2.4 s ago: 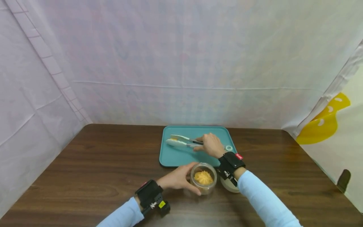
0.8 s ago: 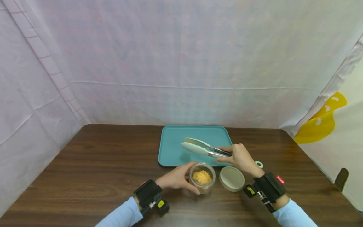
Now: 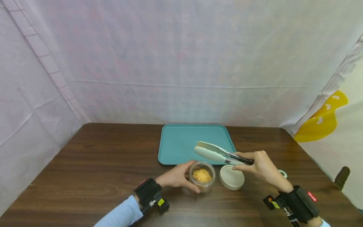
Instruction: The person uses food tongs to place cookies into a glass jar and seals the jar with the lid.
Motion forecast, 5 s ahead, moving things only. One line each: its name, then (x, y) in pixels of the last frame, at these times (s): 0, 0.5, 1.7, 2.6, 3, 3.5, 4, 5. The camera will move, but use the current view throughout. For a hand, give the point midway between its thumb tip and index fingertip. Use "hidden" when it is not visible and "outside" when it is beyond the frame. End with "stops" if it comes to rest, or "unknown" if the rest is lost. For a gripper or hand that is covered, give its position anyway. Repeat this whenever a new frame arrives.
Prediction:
metal tongs with mint tips: (236, 160) (242, 171) (242, 180) (242, 181) (245, 179) (249, 175) (267, 161) (283, 157)
flower-shaped cookie: hidden (203, 161) (204, 173) (205, 176) stops
right hand: (232, 160) (238, 170) (238, 179) (238, 181) (242, 179) (245, 175) (262, 161) (277, 156)

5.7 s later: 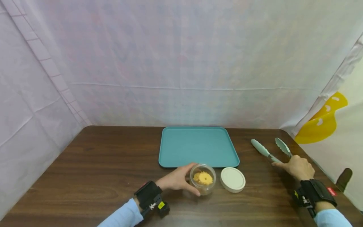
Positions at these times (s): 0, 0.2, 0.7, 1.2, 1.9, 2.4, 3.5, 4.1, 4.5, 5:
white jar lid: (233, 180) (233, 180) (233, 180) (233, 180) (233, 179) (231, 178) (203, 174) stops
right hand: (279, 166) (277, 166) (274, 168) (271, 161) (226, 178) (224, 175) (195, 173) (193, 176) stops

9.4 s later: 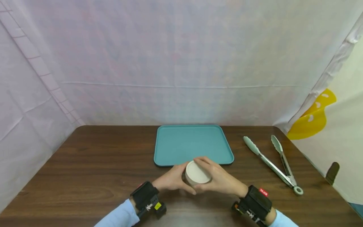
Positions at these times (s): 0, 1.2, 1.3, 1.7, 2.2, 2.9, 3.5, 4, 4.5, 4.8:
glass jar: (197, 178) (197, 178) (197, 178) (197, 178) (197, 178) (197, 178) (197, 178) (197, 178) (194, 178) (180, 171)
white jar lid: (199, 173) (199, 173) (199, 173) (198, 173) (198, 172) (198, 173) (198, 173) (199, 173) (194, 172) (180, 164)
left hand: (196, 175) (197, 176) (197, 176) (197, 176) (196, 175) (196, 176) (196, 176) (197, 176) (193, 173) (179, 166)
right hand: (192, 171) (193, 170) (193, 171) (193, 170) (193, 170) (194, 170) (194, 170) (197, 170) (193, 174) (179, 166)

